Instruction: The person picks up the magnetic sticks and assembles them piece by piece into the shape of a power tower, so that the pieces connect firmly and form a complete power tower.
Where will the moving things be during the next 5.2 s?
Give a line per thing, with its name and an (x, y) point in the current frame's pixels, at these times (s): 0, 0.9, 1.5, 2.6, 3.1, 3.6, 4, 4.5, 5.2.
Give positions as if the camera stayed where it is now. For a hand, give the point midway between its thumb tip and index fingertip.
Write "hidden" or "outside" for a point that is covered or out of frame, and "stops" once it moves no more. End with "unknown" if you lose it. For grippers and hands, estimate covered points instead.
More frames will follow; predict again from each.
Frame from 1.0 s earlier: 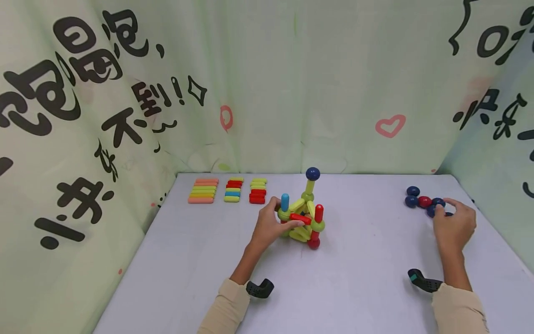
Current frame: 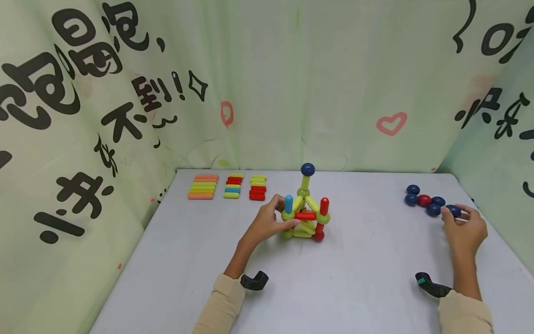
dark blue magnetic ball: (453, 212) (333, 190) (328, 194) (332, 189) (332, 185) stops
dark blue magnetic ball: (433, 210) (433, 210) (433, 210) (435, 209) (439, 211) (403, 186) (336, 193) (314, 206) (312, 208)
right hand: (453, 205) (337, 190) (352, 188) (439, 206) (440, 207) (405, 183) (344, 194) (319, 207) (330, 202)

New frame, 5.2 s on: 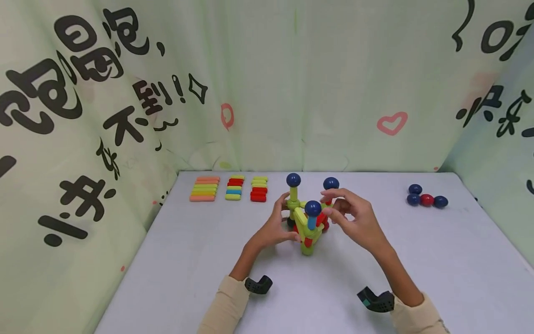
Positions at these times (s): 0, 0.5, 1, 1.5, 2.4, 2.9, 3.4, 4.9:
magnetic stick tower: (310, 222) (309, 221) (309, 220) (305, 219) (298, 216) (299, 216) (299, 217) (303, 226)
dark blue magnetic ball: (331, 184) (331, 184) (331, 184) (325, 180) (314, 177) (314, 177) (314, 177) (288, 191)
dark blue magnetic ball: (313, 209) (313, 209) (313, 209) (314, 207) (313, 205) (313, 205) (313, 205) (325, 190)
long pink magnetic stick: (202, 199) (202, 199) (205, 197) (224, 195) (289, 182) (296, 191) (298, 194) (298, 216)
long yellow magnetic stick: (204, 194) (204, 194) (204, 194) (204, 194) (204, 194) (204, 194) (204, 194) (240, 183)
left hand: (303, 210) (226, 198) (214, 198) (236, 193) (295, 179) (307, 186) (294, 181) (248, 185)
right hand: (330, 202) (342, 203) (328, 222) (325, 217) (319, 226) (310, 228) (309, 225) (322, 226)

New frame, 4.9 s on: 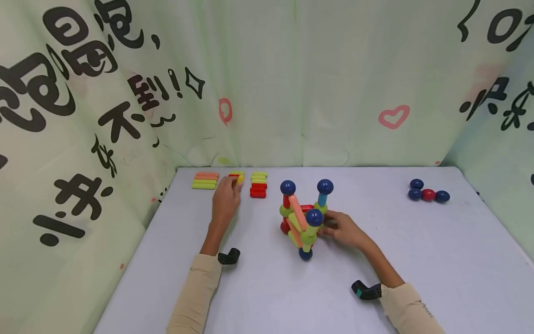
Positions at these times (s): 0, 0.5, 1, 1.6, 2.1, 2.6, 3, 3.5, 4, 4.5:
magnetic stick tower: (303, 223) (304, 220) (304, 220) (304, 220) (304, 217) (306, 212) (307, 218) stops
dark blue magnetic ball: (288, 187) (287, 188) (287, 188) (287, 188) (287, 188) (287, 192) (298, 211) (318, 216) stops
dark blue magnetic ball: (325, 186) (322, 181) (322, 181) (322, 181) (322, 181) (311, 172) (293, 180) (291, 190) stops
long pink magnetic stick: (298, 212) (300, 210) (300, 210) (300, 210) (300, 210) (306, 208) (315, 212) hidden hidden hidden
long yellow magnetic stick: (239, 180) (290, 176) (299, 185) (305, 192) (306, 191) (302, 188) (294, 196) (301, 213) stops
long lime green magnetic stick: (204, 186) (204, 186) (204, 186) (204, 186) (204, 186) (204, 186) (204, 186) (205, 187) (206, 193) (243, 182)
left hand: (248, 182) (295, 177) (304, 182) (311, 188) (297, 182) (222, 185) (213, 192) (214, 188) (216, 190) (253, 177)
right hand: (323, 222) (325, 218) (316, 229) (313, 232) (313, 231) (315, 230) (322, 229) (325, 220) stops

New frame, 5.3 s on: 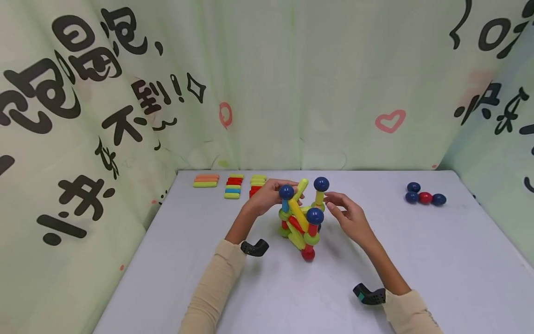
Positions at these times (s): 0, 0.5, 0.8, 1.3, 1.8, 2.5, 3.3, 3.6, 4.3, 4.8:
magnetic stick tower: (303, 222) (303, 222) (303, 222) (311, 223) (312, 223) (311, 224) (312, 223) (312, 222) (324, 208) (314, 204)
dark blue magnetic ball: (315, 216) (315, 216) (315, 216) (314, 218) (313, 219) (313, 219) (313, 219) (313, 219) (313, 200) (296, 184)
dark blue magnetic ball: (286, 192) (286, 192) (286, 192) (298, 188) (297, 189) (297, 189) (297, 189) (297, 189) (314, 172) (320, 166)
long pink magnetic stick: hidden hidden hidden (326, 216) (326, 217) (326, 217) (326, 217) (326, 217) (330, 207) (313, 201)
long yellow magnetic stick: (299, 215) (299, 215) (299, 215) (303, 211) (302, 211) (302, 211) (302, 211) (302, 211) (313, 186) (310, 182)
long lime green magnetic stick: (300, 190) (305, 195) (305, 196) (317, 199) (317, 199) (317, 199) (317, 199) (317, 199) (330, 191) (324, 190)
short red magnetic stick: hidden hidden hidden (258, 198) (264, 189) (310, 173) (317, 189) (316, 189) (331, 180) (329, 178)
short red magnetic stick: (257, 193) (257, 193) (257, 193) (257, 193) (257, 193) (257, 193) (257, 193) (258, 194) (261, 195) (279, 174)
left hand: (305, 187) (310, 191) (295, 186) (264, 199) (275, 189) (317, 177) (321, 187) (295, 172) (268, 195) (287, 176)
right hand: (331, 199) (326, 193) (322, 200) (333, 212) (325, 232) (325, 232) (326, 232) (327, 233) (334, 226) (322, 225)

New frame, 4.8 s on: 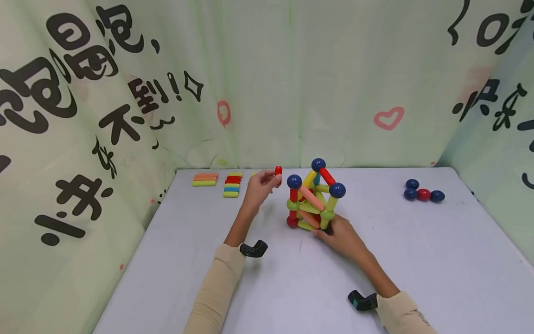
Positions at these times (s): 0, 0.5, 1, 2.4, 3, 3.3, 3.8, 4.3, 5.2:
short red magnetic stick: (278, 173) (293, 162) (305, 165) (306, 172) stops
short red magnetic stick: (258, 188) (258, 188) (258, 188) (258, 191) (279, 165) (288, 169) (308, 186) stops
left hand: (285, 174) (300, 162) (313, 166) (266, 191) (287, 167) (298, 170) (312, 182) (314, 185) (243, 195)
right hand: (321, 223) (322, 225) (321, 222) (325, 230) (324, 228) (329, 222) (342, 192) (335, 191) (317, 217)

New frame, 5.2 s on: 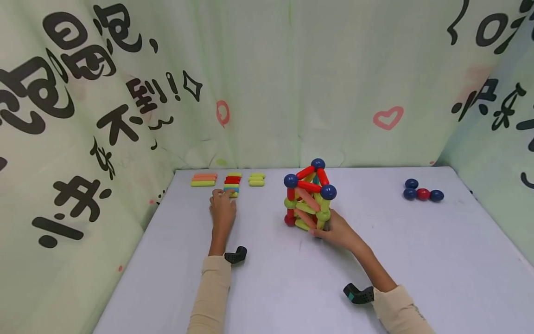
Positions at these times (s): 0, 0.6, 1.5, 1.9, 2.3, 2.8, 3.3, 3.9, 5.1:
magnetic stick tower: (309, 202) (306, 209) (299, 227) (300, 226) (311, 216) (310, 206) stops
dark blue magnetic ball: (290, 181) (288, 195) (284, 222) (284, 222) (296, 209) (292, 193) stops
dark blue magnetic ball: (318, 165) (304, 170) (286, 188) (286, 188) (302, 178) (310, 169) stops
long pink magnetic stick: (308, 199) (307, 207) (303, 225) (303, 225) (315, 216) (311, 205) stops
short red magnetic stick: (323, 177) (315, 182) (303, 196) (303, 196) (317, 188) (320, 180) stops
short red magnetic stick: (305, 173) (296, 182) (285, 203) (285, 203) (299, 192) (301, 180) stops
short red magnetic stick: (309, 186) (308, 195) (303, 213) (303, 213) (316, 204) (312, 193) stops
short lime green magnetic stick: (233, 195) (248, 189) (287, 173) (287, 173) (303, 165) (312, 155) stops
short lime green magnetic stick: (256, 183) (256, 183) hidden hidden (259, 183) (263, 190) (281, 171) (292, 177) (291, 176)
left hand: (242, 195) (260, 187) (293, 170) (273, 178) (270, 186) (271, 191) (289, 173) (299, 177) (268, 184)
right hand: (317, 218) (318, 229) (305, 237) (307, 239) (317, 233) (318, 225) stops

